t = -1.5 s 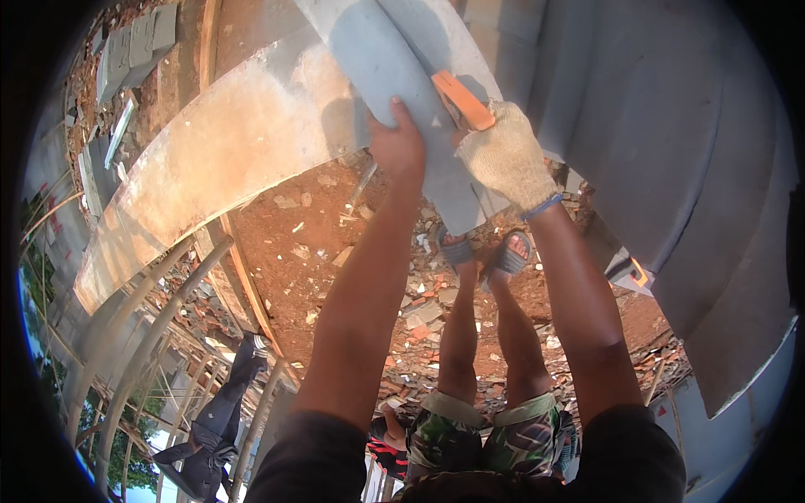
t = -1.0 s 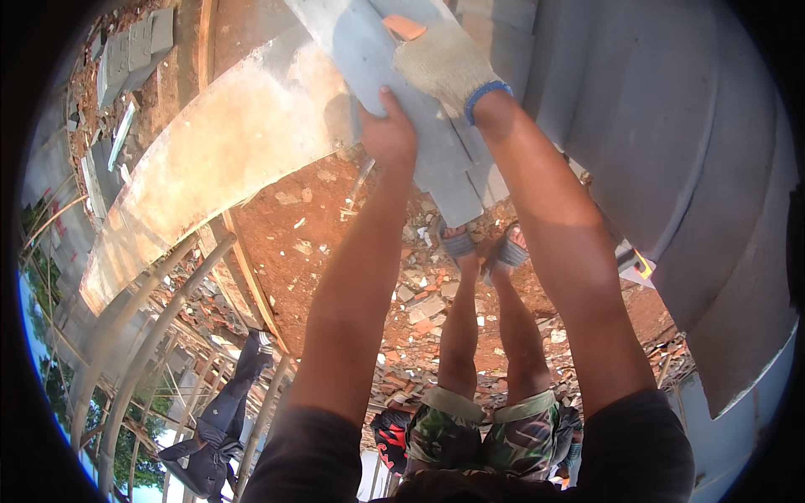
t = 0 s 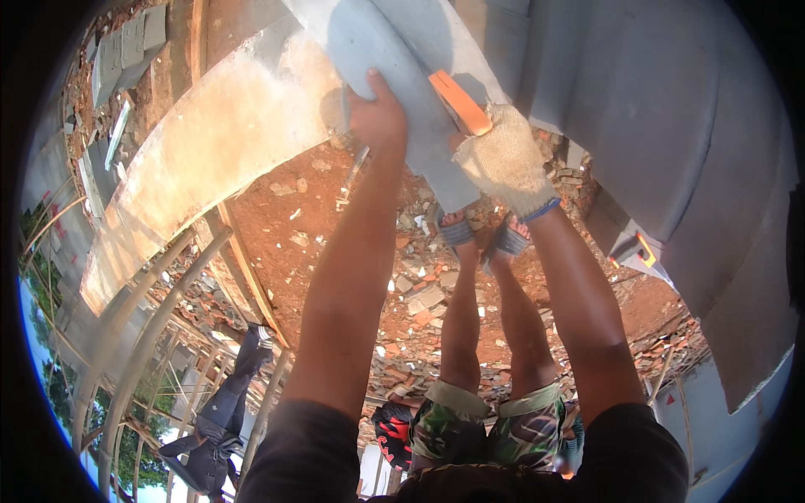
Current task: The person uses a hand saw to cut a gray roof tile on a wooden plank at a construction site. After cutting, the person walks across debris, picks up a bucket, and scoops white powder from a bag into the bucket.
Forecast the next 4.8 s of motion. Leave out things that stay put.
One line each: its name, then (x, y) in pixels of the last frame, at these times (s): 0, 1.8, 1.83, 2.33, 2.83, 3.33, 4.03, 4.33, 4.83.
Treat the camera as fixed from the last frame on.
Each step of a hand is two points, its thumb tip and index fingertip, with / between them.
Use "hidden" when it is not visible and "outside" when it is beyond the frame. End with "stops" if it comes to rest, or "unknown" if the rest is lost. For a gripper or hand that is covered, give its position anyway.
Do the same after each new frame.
hand saw with orange handle: (447, 91) (528, 229) (530, 233) (515, 188) (511, 212) (533, 269) (576, 200) outside outside
gray block, wider cut piece: (358, 48) (369, 69) (370, 70) (369, 66) (373, 71) (378, 72) (366, 45) (355, 33) (372, 24)
gray block, narrower cut piece: (434, 35) (434, 35) (434, 35) (434, 35) (434, 35) (434, 35) (434, 35) (434, 35) outside
left hand: (372, 72)/(360, 84) (368, 61)/(350, 82) (366, 64)/(348, 84) (362, 62)/(347, 86) (363, 60)/(351, 83) (361, 61)/(343, 83) (377, 63)/(350, 76) (388, 70)/(360, 79) (412, 71)/(378, 80)
right hand: (442, 120)/(446, 92) (491, 209)/(492, 199) (492, 212)/(492, 201) (491, 216)/(491, 210) (493, 230)/(495, 223) (526, 295)/(530, 290) (542, 259)/(552, 259) (510, 96)/(540, 111) (483, 5)/(510, 27)

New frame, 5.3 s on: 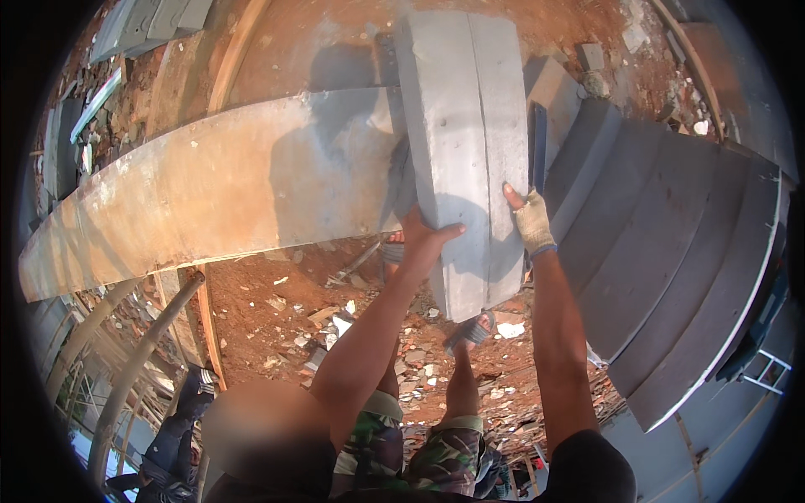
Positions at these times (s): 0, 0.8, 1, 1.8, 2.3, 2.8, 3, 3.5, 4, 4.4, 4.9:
hand saw with orange handle: (538, 153) (538, 153) (538, 153) (538, 153) (538, 153) (538, 181) (537, 185) (540, 188) (598, 217) (317, 423) (248, 459)
gray block, wider cut piece: (445, 157) (427, 182) (422, 180) (412, 188) (403, 183) (326, 168) (324, 155) (327, 162) (319, 193) stops
gray block, narrower cut piece: (503, 153) (466, 171) (459, 175) (467, 169) (475, 167) (460, 176) stops
left hand: (458, 228)/(438, 202) (427, 206)/(375, 200) (419, 203)/(386, 196) (410, 212)/(382, 206) (427, 220)/(366, 189) (353, 179)/(287, 161) (352, 161)/(289, 142) (346, 212)/(307, 193) (371, 421)/(368, 411) (362, 443)/(372, 423) (345, 475)/(348, 456)
right hand: (501, 188)/(511, 192) (504, 204)/(517, 199) (520, 187)/(551, 164) (468, 176)/(503, 153) (454, 201)/(516, 161) (533, 228)/(541, 224) (529, 250)/(534, 248) (532, 240)/(527, 242) (573, 240)/(591, 236) (413, 397)/(414, 385) (274, 448)/(271, 443)

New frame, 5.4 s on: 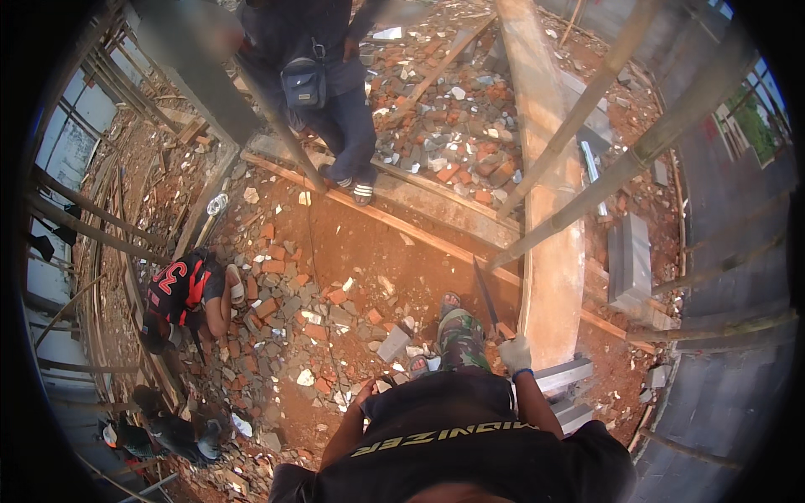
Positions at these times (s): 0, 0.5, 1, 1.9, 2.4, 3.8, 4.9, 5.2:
hand saw with orange handle: (491, 306) (500, 209) (495, 127) (484, 42) (473, 10) outside outside outside
left hand: (373, 379)/(375, 383) (361, 270)/(359, 276) (399, 215)/(407, 226) (423, 90)/(434, 100) (408, 54)/(408, 67) (380, 2)/(378, 8) outside outside
right hand: (504, 341)/(508, 341) (501, 216)/(507, 221) (504, 142)/(510, 146) (496, 43)/(502, 47) (486, 13)/(489, 14) outside outside outside

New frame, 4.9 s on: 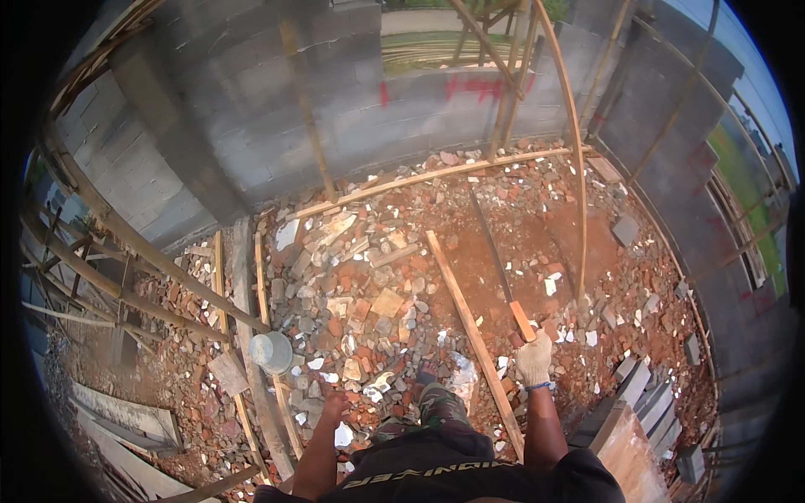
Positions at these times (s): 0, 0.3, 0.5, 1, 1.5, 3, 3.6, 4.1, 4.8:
hand saw with orange handle: (502, 272) (495, 223) (493, 162) (427, 31) outside hidden outside outside hidden
left hand: (344, 398)/(345, 394) (356, 353)/(359, 352) (347, 358)/(352, 364) (344, 171)/(345, 174) (350, 189)/(350, 196) (413, 203)/(417, 207) (378, 199)/(381, 208) (409, 214)/(413, 218) (453, 182)/(458, 185)
right hand: (508, 338)/(525, 346) (512, 277)/(530, 287) (509, 202)/(519, 207) (436, 55)/(441, 60) outside unknown

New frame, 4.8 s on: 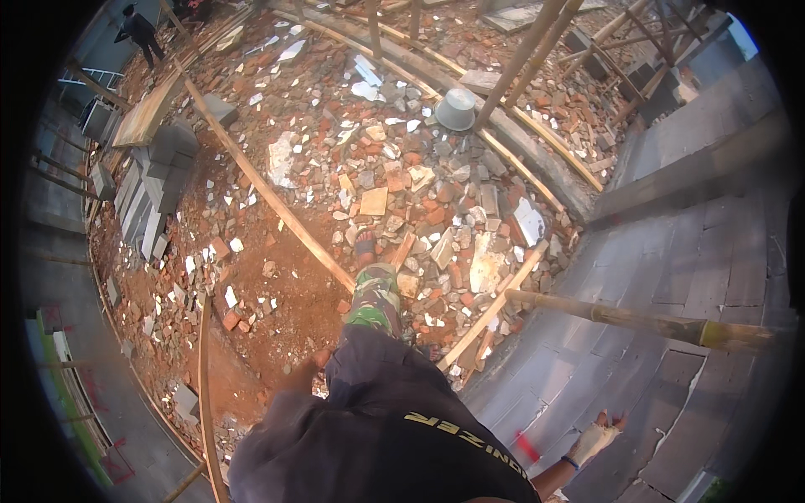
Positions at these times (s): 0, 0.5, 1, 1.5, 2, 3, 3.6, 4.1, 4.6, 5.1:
pale gray plastic bucket: (457, 109) (457, 109) (457, 109) (457, 109) (448, 104) (394, 106) (392, 103) (392, 103) hidden hidden
left hand: (342, 345)/(342, 354) (279, 196)/(296, 205) (300, 201)/(299, 214) (341, 136)/(334, 154) (370, 93)/(363, 107) (372, 84)/(362, 102) (402, 80)/(397, 96) (411, 62)/(409, 79) outside/(433, 3) outside
right hand: (596, 416)/(612, 412) (462, 304)/(460, 307) (476, 178)/(485, 177) (473, 106)/(484, 110) (456, 106)/(469, 109) (411, 113)/(415, 116) (460, 107)/(463, 113) (488, 98)/(487, 101) (496, 57)/(493, 60) (540, 28)/(535, 31)

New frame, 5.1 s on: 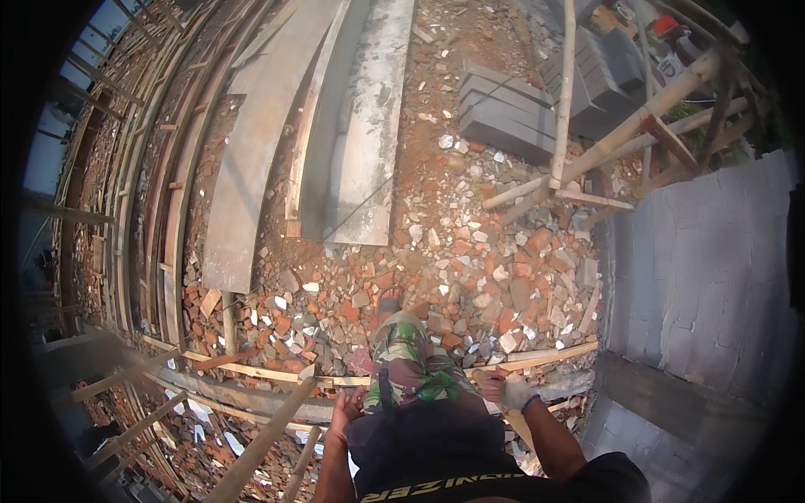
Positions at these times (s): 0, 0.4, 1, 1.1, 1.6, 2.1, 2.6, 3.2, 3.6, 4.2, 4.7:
left hand: (340, 390)/(363, 389) (364, 219)/(355, 220) (406, 111)/(403, 129) (401, 107)/(404, 129) (389, 25)/(389, 45) outside outside outside outside outside outside
right hand: (494, 372)/(486, 372) (515, 301)/(513, 300) (525, 108)/(515, 118) (532, 71)/(527, 78) (507, 59)/(505, 63) (525, 43)/(523, 48) outside outside outside outside outside

